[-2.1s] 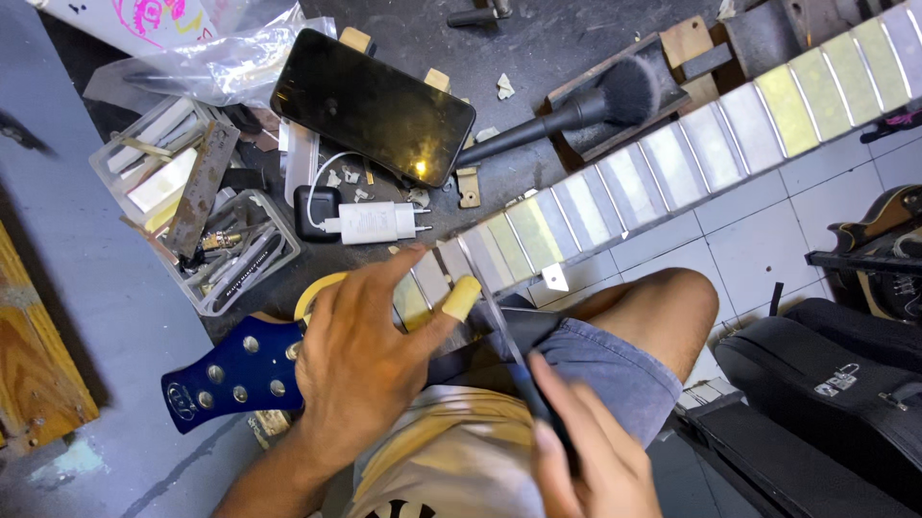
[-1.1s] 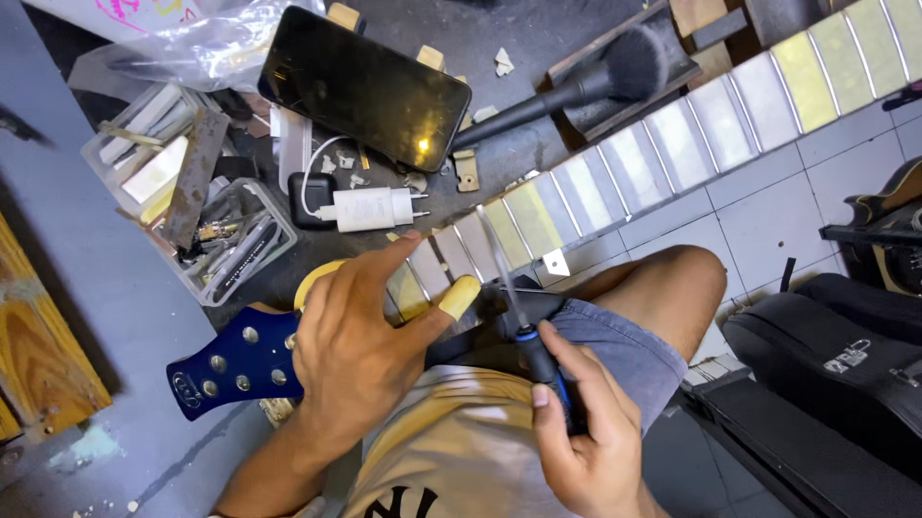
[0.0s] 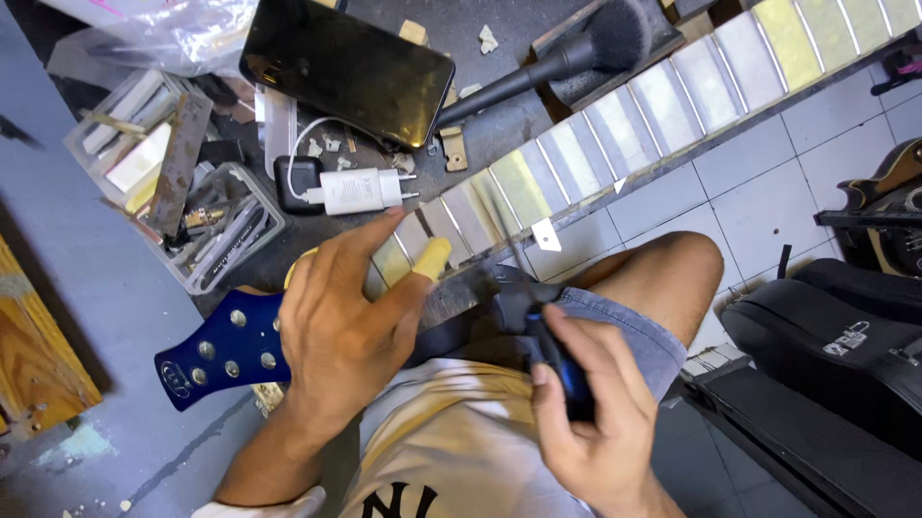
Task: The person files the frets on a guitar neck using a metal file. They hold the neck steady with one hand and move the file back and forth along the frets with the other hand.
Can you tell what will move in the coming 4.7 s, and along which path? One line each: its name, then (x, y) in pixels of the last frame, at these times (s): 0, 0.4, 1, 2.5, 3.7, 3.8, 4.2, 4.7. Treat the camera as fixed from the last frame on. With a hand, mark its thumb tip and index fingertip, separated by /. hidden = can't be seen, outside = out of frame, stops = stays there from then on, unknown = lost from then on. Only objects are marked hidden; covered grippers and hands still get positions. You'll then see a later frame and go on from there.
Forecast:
metal file with black and blue handle: (529, 292) (507, 336) (495, 308) (520, 354) (507, 325) (491, 290) (505, 322) (496, 303)
left hand: (420, 280)/(423, 281) (417, 289)/(422, 304) (408, 294)/(460, 263) (433, 278)/(463, 263) (418, 285)/(450, 259) (413, 293)/(452, 267) (415, 295)/(448, 266) (408, 294)/(444, 265)
right hand: (539, 372)/(548, 322) (529, 404)/(536, 352) (516, 381)/(511, 339) (535, 404)/(531, 366) (526, 392)/(516, 334) (515, 372)/(509, 305) (525, 394)/(520, 338) (504, 389)/(505, 318)

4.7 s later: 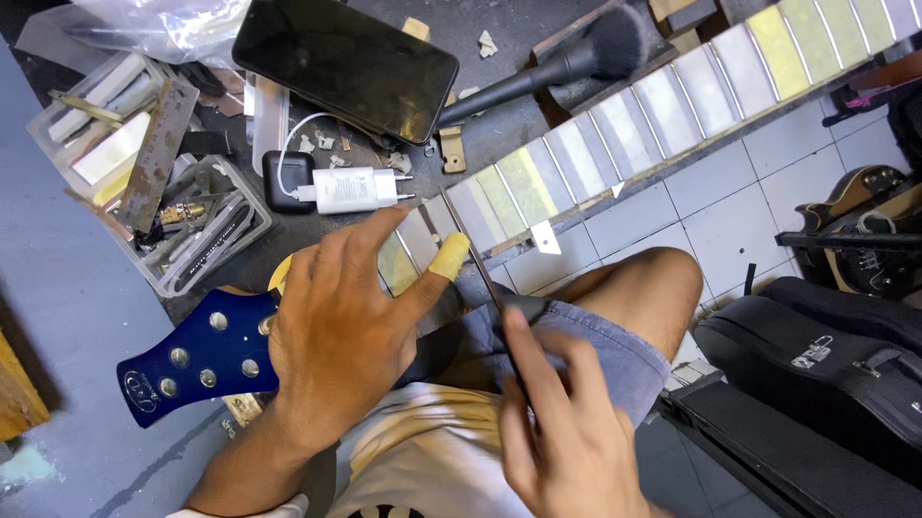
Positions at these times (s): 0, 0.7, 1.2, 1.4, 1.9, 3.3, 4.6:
metal file with black and blue handle: (496, 299) (491, 293) (473, 266) (506, 330) (513, 346) (466, 272) (485, 276)
left hand: (402, 290)/(442, 259) (399, 293)/(451, 245) (409, 281)/(450, 244) (402, 292)/(439, 266) (404, 288)/(444, 247) (404, 262)/(444, 255) (424, 306)/(423, 239)
right hand: (504, 390)/(506, 314) (533, 407)/(513, 319) (494, 381)/(494, 292) (526, 428)/(514, 347) (540, 416)/(531, 347) (495, 384)/(487, 295) (508, 370)/(518, 309)

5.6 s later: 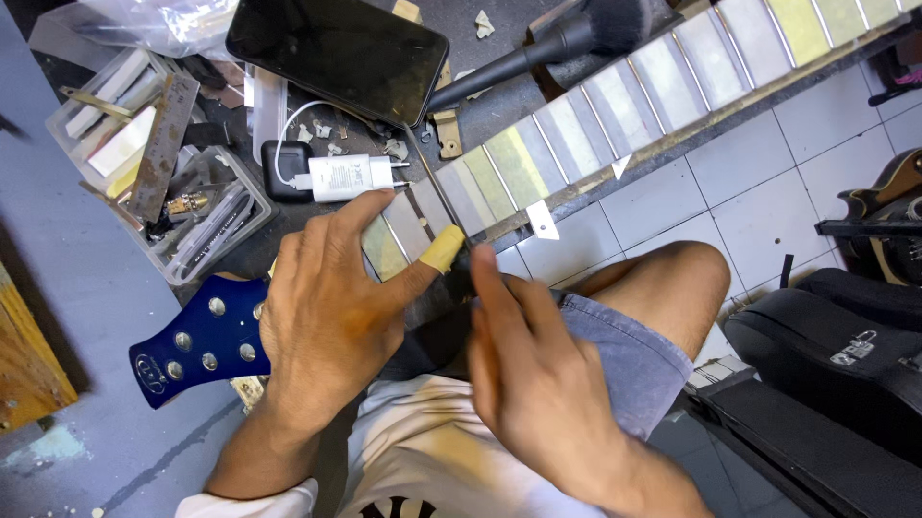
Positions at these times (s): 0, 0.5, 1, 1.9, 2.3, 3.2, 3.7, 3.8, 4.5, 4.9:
metal file with black and blue handle: (464, 237) (492, 295) (475, 259) (463, 242) (497, 316) (470, 281) (474, 259) (475, 264) (594, 275) (562, 293)
left hand: (420, 282)/(388, 207) (385, 258)/(454, 228) (406, 258)/(441, 231) (385, 289)/(438, 239) (408, 262)/(435, 253) (390, 258)/(415, 264) (439, 260)/(390, 198) (421, 265)/(396, 204) (435, 252)/(401, 206) (457, 315)/(434, 307)
right hand: (490, 335)/(495, 274) (544, 388)/(516, 319) (523, 380)/(495, 291) (478, 363)/(486, 268) (526, 400)/(513, 339) (484, 367)/(485, 292) (494, 378)/(491, 295) (503, 378)/(492, 296) (606, 351)/(626, 279) (583, 373)/(596, 298)

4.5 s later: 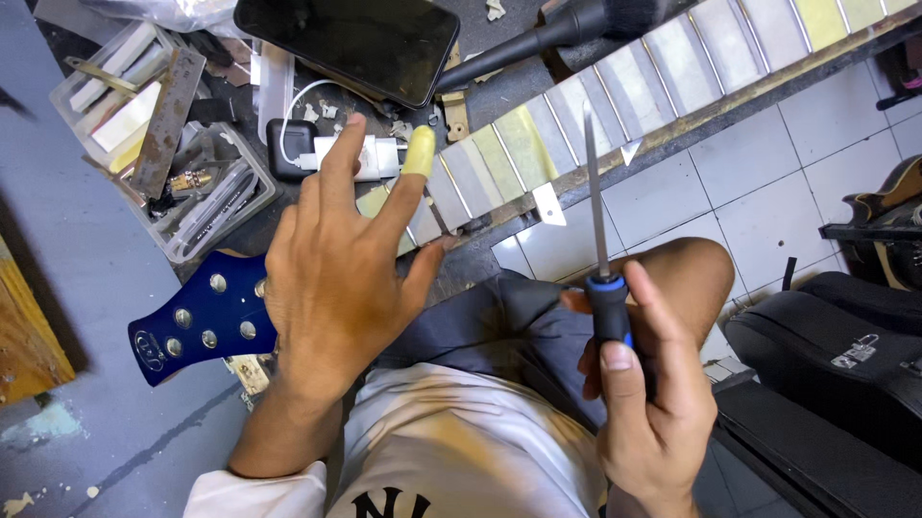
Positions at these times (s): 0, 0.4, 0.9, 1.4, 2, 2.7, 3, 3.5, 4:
metal file with black and blue handle: (602, 263) (569, 282) (516, 315) (519, 316) (478, 236) (523, 315) (467, 215) (496, 273) (579, 269)
left hand: (441, 238)/(408, 190) (462, 300)/(439, 292) (392, 263)/(429, 251) (413, 242)/(454, 211) (383, 245)/(459, 205) (385, 239)/(441, 196) (388, 243)/(427, 216) (391, 247)/(417, 227) (409, 253)/(413, 219)
right hand: (613, 341)/(635, 268) (588, 363)/(603, 289) (541, 381)/(532, 334) (551, 383)/(516, 332) (509, 338)/(488, 256) (554, 372)/(538, 315) (492, 316)/(483, 232) (528, 360)/(505, 286) (570, 350)/(576, 269)

